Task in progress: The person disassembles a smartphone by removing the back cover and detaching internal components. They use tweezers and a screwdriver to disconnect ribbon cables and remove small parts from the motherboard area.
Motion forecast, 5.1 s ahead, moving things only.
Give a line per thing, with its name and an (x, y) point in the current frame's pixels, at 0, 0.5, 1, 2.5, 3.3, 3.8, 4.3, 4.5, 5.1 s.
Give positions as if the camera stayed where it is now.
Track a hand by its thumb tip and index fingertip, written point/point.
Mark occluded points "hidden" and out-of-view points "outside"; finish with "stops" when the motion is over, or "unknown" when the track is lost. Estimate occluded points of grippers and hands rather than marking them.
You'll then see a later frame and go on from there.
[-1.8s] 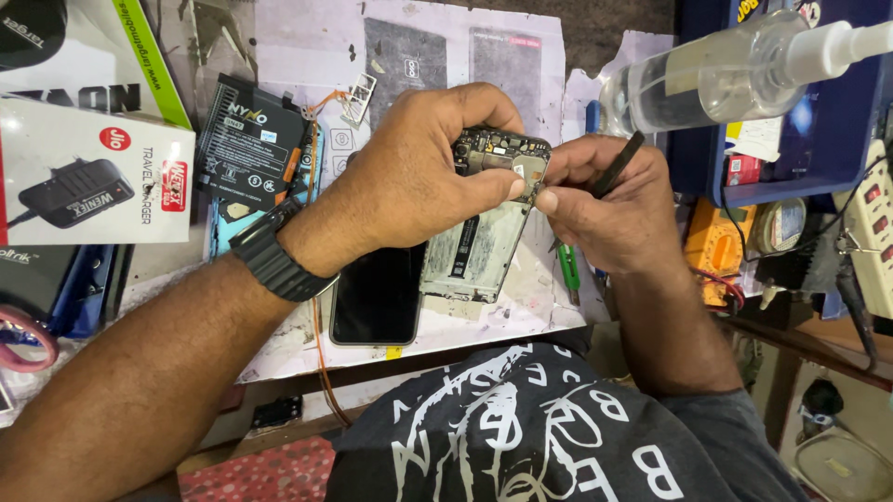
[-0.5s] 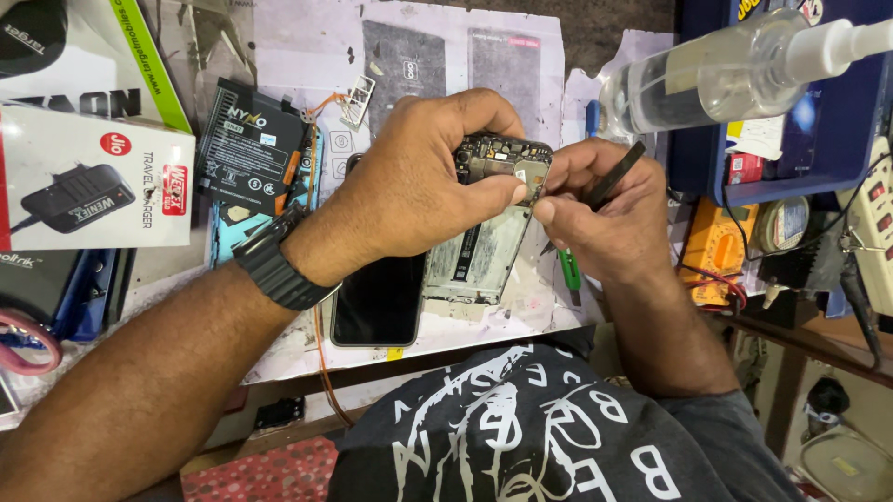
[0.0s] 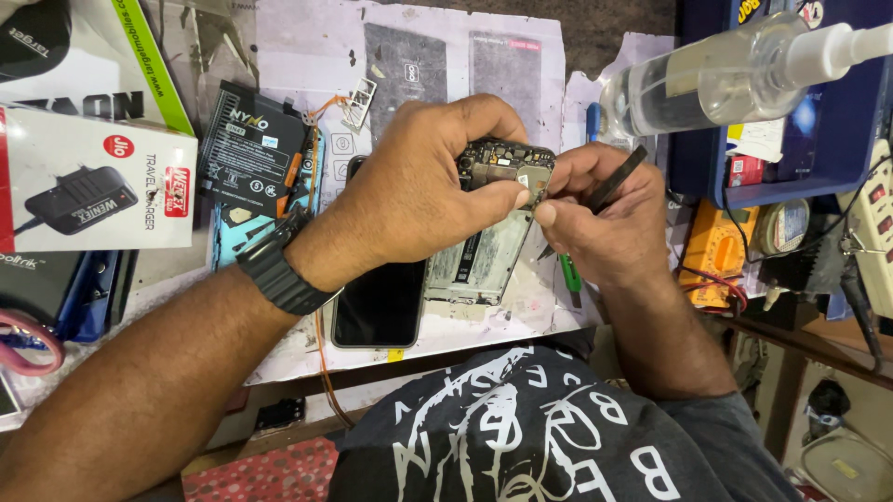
black tweezers: (601, 195) (599, 198) (597, 195) (587, 186) stops

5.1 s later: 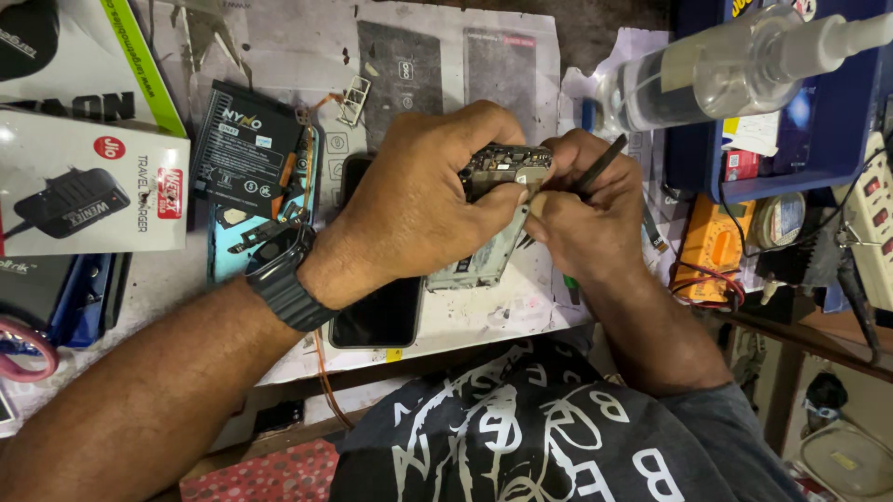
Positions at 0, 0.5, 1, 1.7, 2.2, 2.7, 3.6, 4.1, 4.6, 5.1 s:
opened smartphone chassis with motherboard: (488, 219) (494, 221) (507, 208) (510, 207) (511, 215) (511, 204) (507, 216) (500, 198) (497, 182) (510, 219)
black tweezers: (579, 187) (583, 195) (606, 189) (601, 185) (595, 180) (605, 188) (601, 182) (716, 235) (602, 163) hidden
left hand: (517, 183)/(513, 166) (526, 187)/(518, 161) (501, 167)/(511, 136) (522, 164)/(518, 147) (527, 172)/(519, 161) (510, 163)/(506, 146) (527, 182)/(513, 166) (511, 153)/(508, 126) (503, 140)/(500, 130) (528, 179)/(523, 161)
right hand: (535, 200)/(541, 186) (547, 205)/(543, 183) (562, 189)/(565, 174) (565, 179)/(561, 170) (560, 170)/(559, 174) (567, 182)/(564, 180) (567, 175)/(556, 175) (699, 227)/(676, 218) (591, 176)/(606, 177) (582, 192)/(579, 139)

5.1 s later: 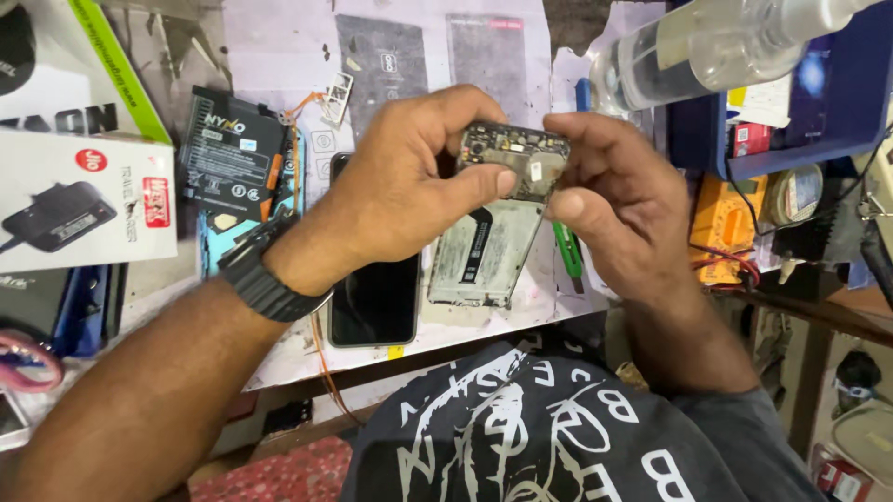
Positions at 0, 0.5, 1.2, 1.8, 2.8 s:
opened smartphone chassis with motherboard: (495, 218) (499, 222) (509, 211) (482, 159) hidden
left hand: (509, 177)/(503, 159) (507, 182)/(501, 175) (516, 204)/(515, 186) (467, 177)/(476, 128) unknown
right hand: (565, 187)/(560, 135) (546, 177)/(548, 152) (555, 171)/(562, 135) (623, 241)/(628, 210) (601, 241)/(615, 198)

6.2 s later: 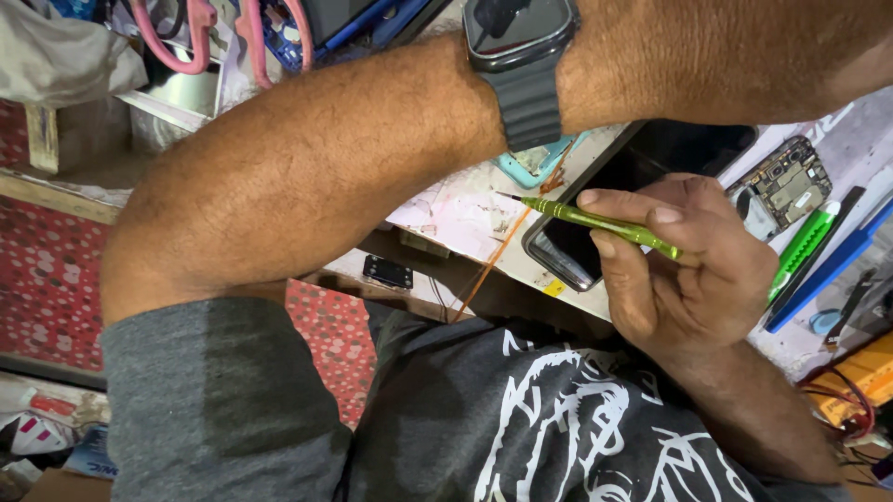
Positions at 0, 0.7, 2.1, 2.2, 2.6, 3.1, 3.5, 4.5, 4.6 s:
yellow-green precision screwdriver: (597, 223) (628, 238) outside outside outside outside outside outside outside
right hand: (600, 229)/(663, 205) (635, 244)/(709, 223) outside outside outside outside outside outside outside

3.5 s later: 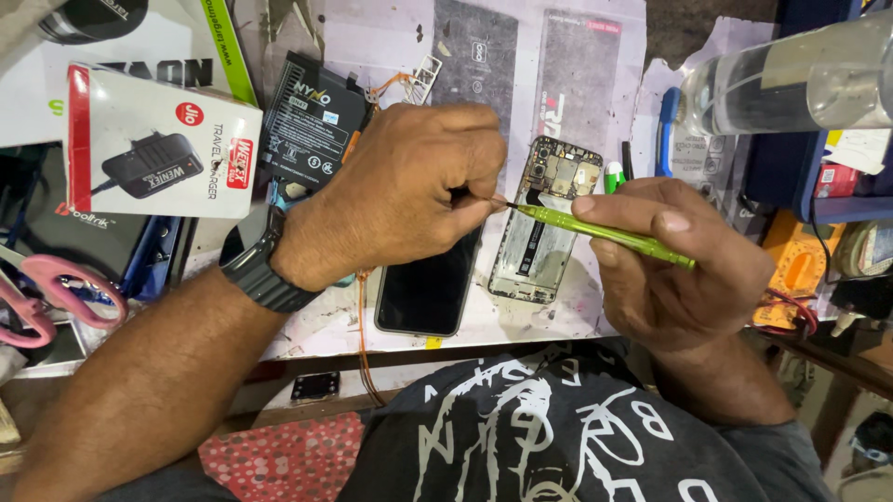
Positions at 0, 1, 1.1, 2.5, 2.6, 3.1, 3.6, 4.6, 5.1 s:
yellow-green precision screwdriver: (600, 231) (671, 209) (684, 201) (644, 177) (642, 177) (644, 177) (645, 177) (619, 151) (620, 162)
left hand: (497, 193)/(461, 189) (502, 213)/(506, 162) (508, 223)/(522, 164) (526, 282)/(540, 163) (527, 282)/(540, 164) (526, 285)/(542, 160) (527, 284)/(543, 161) (517, 282)/(540, 162) (522, 276)/(537, 167)
right hand: (602, 239)/(674, 209) (665, 208)/(761, 189) (679, 206)/(776, 188) (639, 184)/(701, 168) (638, 182)/(700, 169) (638, 182)/(702, 168) (640, 181)/(700, 165) (618, 159)/(657, 134) (632, 163)/(663, 132)

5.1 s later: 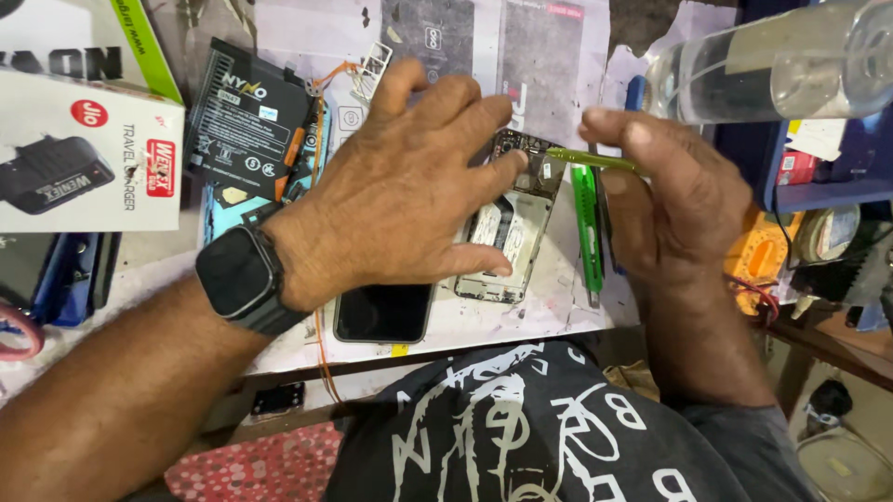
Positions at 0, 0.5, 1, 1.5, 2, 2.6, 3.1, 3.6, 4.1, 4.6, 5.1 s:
left hand: (495, 277)/(506, 163) (491, 272)/(491, 166) (489, 271)/(484, 167) (492, 220)/(479, 172) (491, 231)/(487, 173) (491, 231)/(491, 166) (490, 231)/(502, 161) (488, 225)/(504, 157) stops
right hand: (604, 159)/(634, 129) (601, 167)/(646, 135) (598, 164)/(634, 131) (600, 154)/(626, 126) (593, 157)/(629, 125) (599, 137)/(635, 110) (593, 144)/(639, 112) (581, 156)/(619, 126) (588, 143)/(621, 121) (589, 145)/(613, 125) (590, 141)/(628, 107)

